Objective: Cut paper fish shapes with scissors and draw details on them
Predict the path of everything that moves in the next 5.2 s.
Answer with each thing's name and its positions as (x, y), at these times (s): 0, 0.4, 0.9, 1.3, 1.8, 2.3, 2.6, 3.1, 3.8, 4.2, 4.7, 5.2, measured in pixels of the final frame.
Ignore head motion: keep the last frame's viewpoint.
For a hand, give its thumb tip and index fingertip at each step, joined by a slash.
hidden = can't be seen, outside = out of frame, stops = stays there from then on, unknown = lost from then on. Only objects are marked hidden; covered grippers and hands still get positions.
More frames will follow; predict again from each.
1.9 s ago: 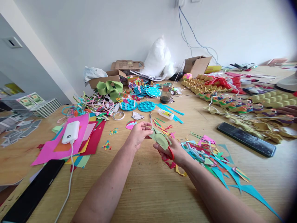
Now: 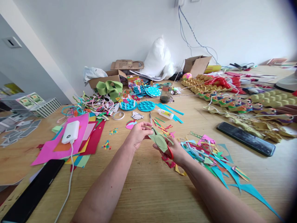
red-handled scissors: (167, 146) (166, 144) (161, 142) (161, 144) (161, 144) (161, 144) (161, 144) (161, 147) (160, 148) stops
light green paper fish: (159, 141) (160, 141) (147, 137) (144, 136) (141, 136) (140, 140) (139, 140) (138, 140) (138, 142) stops
left hand: (155, 132)/(152, 126) (158, 135)/(154, 127) (153, 131)/(150, 125) (151, 129)/(147, 124) (147, 131)/(145, 124) (149, 135)/(148, 127) (149, 136)/(147, 128) (149, 136)/(147, 128) (149, 138)/(149, 129) (150, 141)/(150, 131) stops
right hand: (151, 147)/(159, 148) (152, 147)/(158, 147) (152, 145)/(159, 147) (153, 144)/(156, 152) (155, 140)/(157, 152) (154, 143)/(157, 152) (154, 144)/(158, 153) (153, 147)/(158, 154) (151, 149)/(157, 156) (151, 150)/(157, 158) stops

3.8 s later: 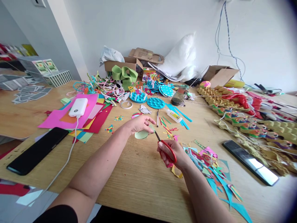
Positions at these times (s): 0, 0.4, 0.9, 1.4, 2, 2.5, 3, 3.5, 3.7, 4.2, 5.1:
red-handled scissors: (164, 146) (164, 147) (162, 147) (163, 147) (162, 147) (163, 147) (163, 147) (163, 147) (163, 146) (168, 141) (173, 138)
light green paper fish: (142, 134) (142, 135) (142, 136) (142, 136) (142, 136) (142, 136) (142, 136) (142, 136) (143, 136) (155, 125) (159, 122)
left hand: (155, 134)/(156, 125) (155, 136)/(157, 128) (156, 137)/(157, 128) (156, 138)/(157, 129) (155, 138)/(157, 129) (156, 138)/(157, 129) (156, 138)/(157, 129) (156, 138)/(157, 129) (156, 138)/(158, 128) (155, 129)/(154, 121) (164, 127)/(162, 122)
right hand: (155, 144)/(158, 152) (155, 145)/(158, 154) (153, 145)/(157, 153) (153, 146)/(157, 153) (153, 145)/(158, 153) (154, 146)/(158, 153) (154, 146)/(157, 154) (154, 145)/(158, 153) (155, 144)/(158, 152) (164, 134)/(161, 145) (169, 130)/(164, 140)

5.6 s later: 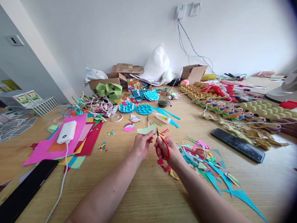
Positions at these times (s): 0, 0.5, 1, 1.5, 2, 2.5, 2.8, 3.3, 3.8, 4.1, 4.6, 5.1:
right hand: (155, 136)/(156, 146) (153, 139)/(154, 148) (150, 141)/(154, 149) (151, 141)/(154, 149) (151, 141)/(154, 150) (152, 140)/(154, 149) (151, 140)/(154, 149) (152, 140)/(154, 149) (151, 141)/(155, 150) (151, 141)/(154, 149) (152, 139)/(154, 149) (151, 142)/(154, 150)

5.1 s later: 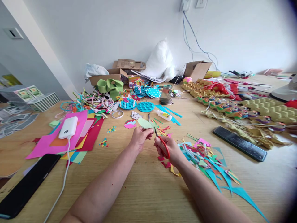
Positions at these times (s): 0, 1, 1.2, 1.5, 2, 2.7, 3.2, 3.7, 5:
left hand: (154, 130)/(153, 131) (154, 130)/(153, 132) (154, 131)/(154, 133) (154, 131)/(154, 132) (154, 130)/(152, 131) (154, 131)/(152, 132) (154, 131)/(152, 132) (154, 131)/(152, 132) (148, 125)/(143, 121)

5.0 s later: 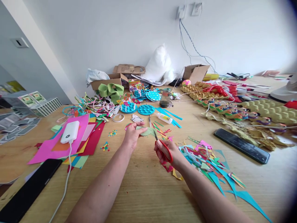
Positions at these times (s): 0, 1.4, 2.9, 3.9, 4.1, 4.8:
light green paper fish: (148, 132) (152, 144) stops
left hand: (149, 129)/(144, 124) (155, 137)/(153, 138) stops

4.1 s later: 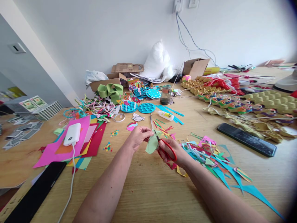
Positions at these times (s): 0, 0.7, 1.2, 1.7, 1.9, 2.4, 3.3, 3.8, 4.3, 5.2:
light green paper fish: (153, 143) (152, 144) (152, 144) (151, 144) (151, 144) (151, 144) (150, 144) (148, 145) (146, 145) (143, 145)

